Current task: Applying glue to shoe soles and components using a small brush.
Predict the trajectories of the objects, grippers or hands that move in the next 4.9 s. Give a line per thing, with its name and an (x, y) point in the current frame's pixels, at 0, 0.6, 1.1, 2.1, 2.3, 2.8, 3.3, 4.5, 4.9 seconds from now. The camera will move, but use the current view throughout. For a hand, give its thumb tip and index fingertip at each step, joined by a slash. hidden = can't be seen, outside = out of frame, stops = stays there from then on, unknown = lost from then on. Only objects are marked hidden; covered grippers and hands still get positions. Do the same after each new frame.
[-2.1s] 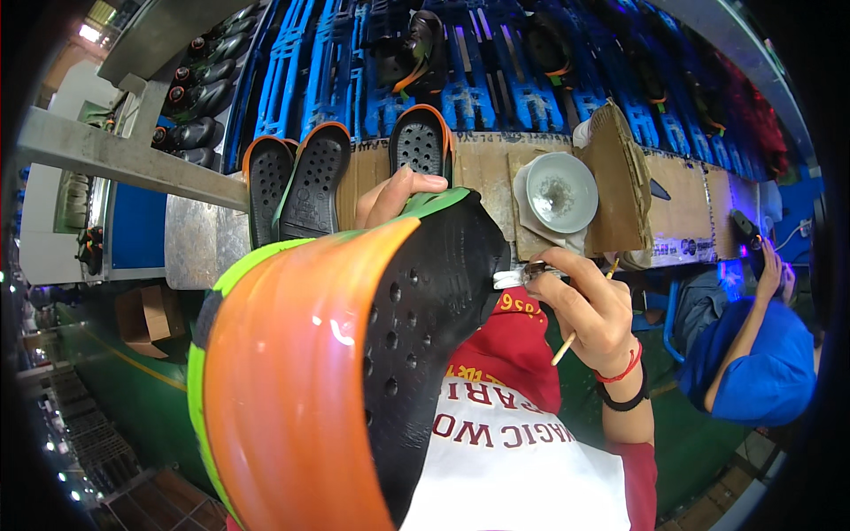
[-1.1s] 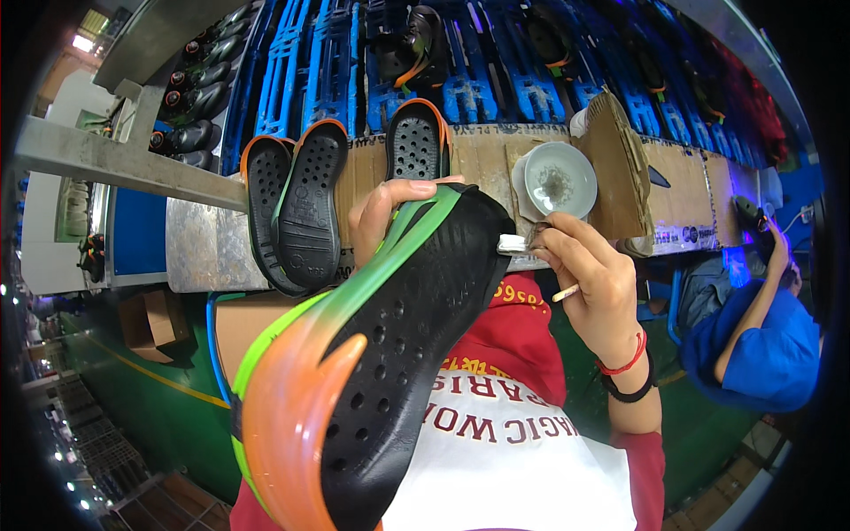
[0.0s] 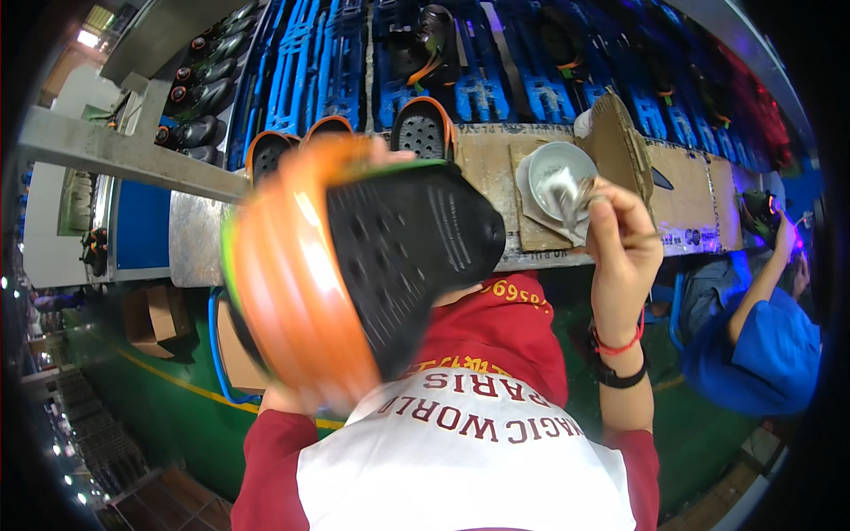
black shoe sole with orange and green trim: (372, 252) (364, 190) (374, 180) (439, 173) (438, 174) (432, 172) stops
metal clip with white glue pad: (571, 196) (569, 159) (566, 157) (611, 165) (608, 165) (615, 170) (611, 161) (618, 163) (621, 168)
thin wooden brush: (624, 242) (596, 184) (593, 182) (591, 206) stops
left hand: (454, 268)/(446, 204) (458, 289)/(428, 212) (466, 292)/(436, 197) (481, 319)/(451, 163) (480, 319)/(450, 164) (472, 311)/(442, 163) (467, 331)/(445, 175) (466, 333)/(446, 185) (465, 325)/(439, 180)
right hand: (593, 205)/(587, 193) (591, 162)/(585, 151) (590, 159)/(584, 150) (633, 172)/(612, 161) (630, 174)/(610, 162) (635, 175)/(612, 164) (634, 176)/(605, 155) (639, 173)/(607, 153) (643, 175)/(613, 156)

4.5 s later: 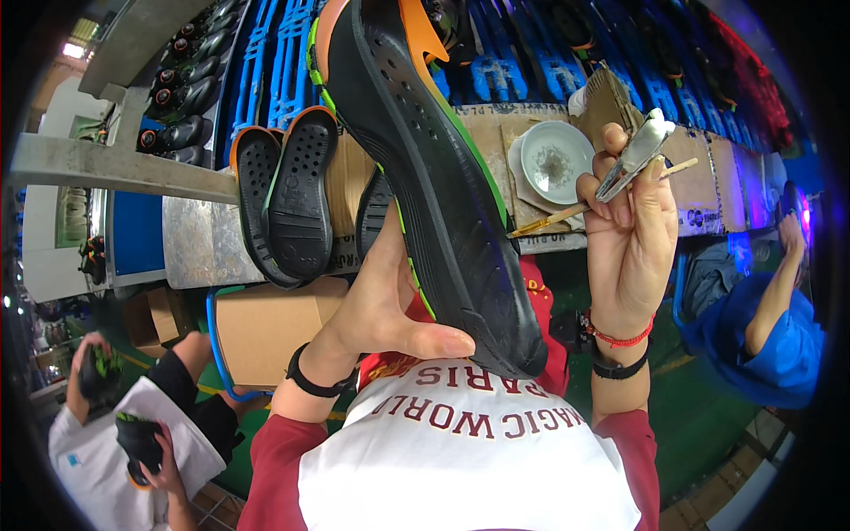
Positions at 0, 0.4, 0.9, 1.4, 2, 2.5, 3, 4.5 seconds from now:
black shoe sole with orange and green trim: (428, 179) (425, 173) (427, 177) (435, 181) (402, 201) (413, 186) (429, 187) hidden
metal clip with white glue pad: (636, 155) (640, 161) (635, 151) (631, 140) (727, 205) (655, 249) hidden (699, 311)
thin wooden brush: (603, 199) (606, 203) (603, 197) (604, 185) (745, 241) (683, 271) (603, 301) hidden
left hand: (472, 350)/(443, 179) (471, 343)/(435, 174) (471, 344)/(440, 173) (473, 353)/(446, 180) (327, 244)/(420, 176) (366, 216)/(456, 152) (389, 203)/(489, 171) unknown
right hand: (660, 167)/(625, 144) (663, 169)/(631, 148) (659, 167)/(626, 138) (657, 146)/(626, 132) (745, 226)/(733, 189) (683, 248)/(687, 222) (581, 291)/(543, 240) (701, 323)/(710, 319)

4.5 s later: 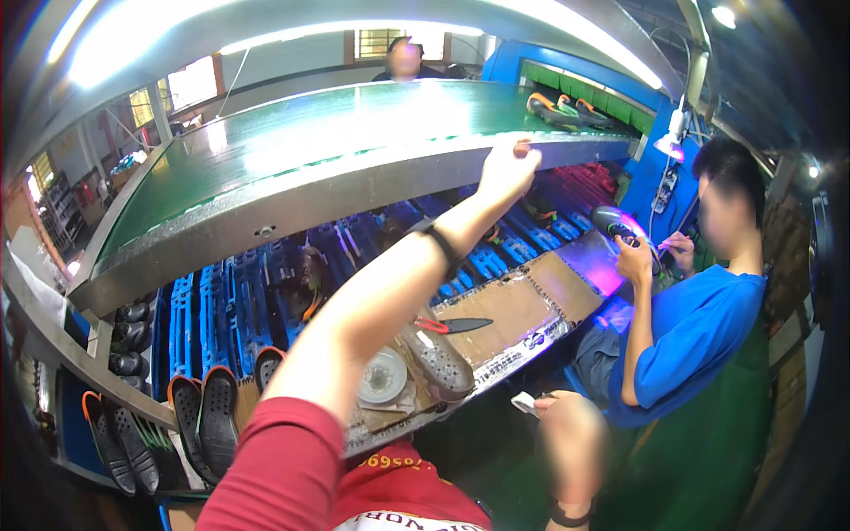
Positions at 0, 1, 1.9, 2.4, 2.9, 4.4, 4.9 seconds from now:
black shoe sole with orange and green trim: (219, 418) (216, 421) (240, 397) (248, 404) (265, 403) (265, 397) (254, 401)
metal clip with white glue pad: (531, 405) (377, 379) (353, 383) (334, 421) (339, 429) (323, 409) (363, 376)
thin wooden brush: hidden (437, 398) (382, 402) (374, 431) (381, 427) (373, 426) (399, 379)
left hand: (533, 159)/(526, 141) (203, 451)/(191, 431) (303, 466)/(279, 419) (314, 477)/(303, 444) (318, 476)/(305, 454) (311, 485)/(259, 389) (311, 481)/(276, 410)
right hand: (542, 411)/(544, 402) (383, 375)/(388, 372) (369, 388)/(367, 382) (350, 422)/(344, 411) (353, 426)/(349, 416) (339, 412)/(336, 401) (378, 374)/(375, 370)

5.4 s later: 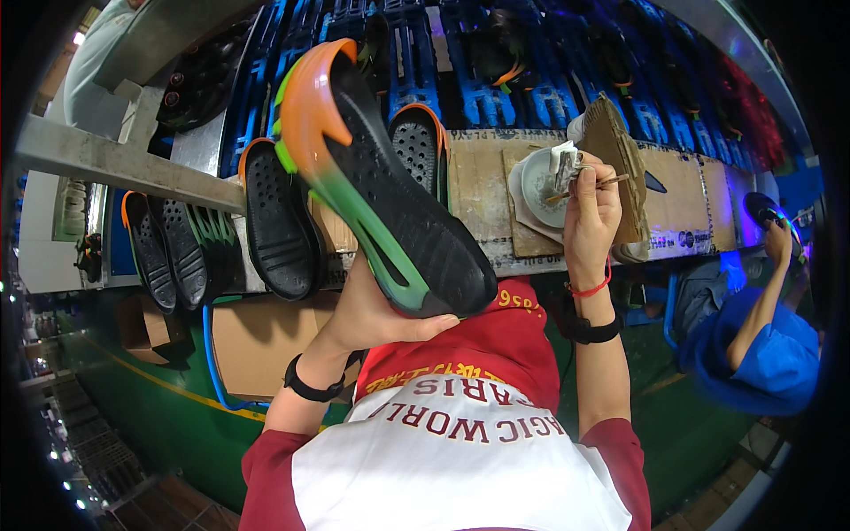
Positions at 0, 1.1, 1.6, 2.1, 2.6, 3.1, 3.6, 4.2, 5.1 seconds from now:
black shoe sole with orange and green trim: (379, 192) (416, 347) (416, 346) (411, 350) (412, 351) (407, 352) (398, 352) (390, 360) hidden
metal clip with white glue pad: (563, 170) (623, 225) (606, 226) (609, 218) (618, 228) (616, 236) (620, 228) (610, 218) (726, 354)
thin wooden brush: (588, 187) (552, 265) (552, 262) (553, 253) (551, 262) (547, 273) (548, 266) (543, 254) (721, 377)
left hand: (451, 323)/(435, 233) (428, 257)/(424, 221) (407, 256)/(426, 223) (399, 264)/(429, 227) (397, 267)/(432, 227) (395, 261)/(422, 224) (388, 266)/(420, 227) (377, 279)/(422, 235) unknown
right hand: (589, 172)/(579, 166) (639, 235)/(615, 199) (608, 229)/(591, 199) (614, 225)/(601, 201) (621, 243)/(603, 207) (620, 251)/(603, 215) (626, 243)/(596, 206) (623, 230)/(596, 194) (734, 363)/(737, 354)

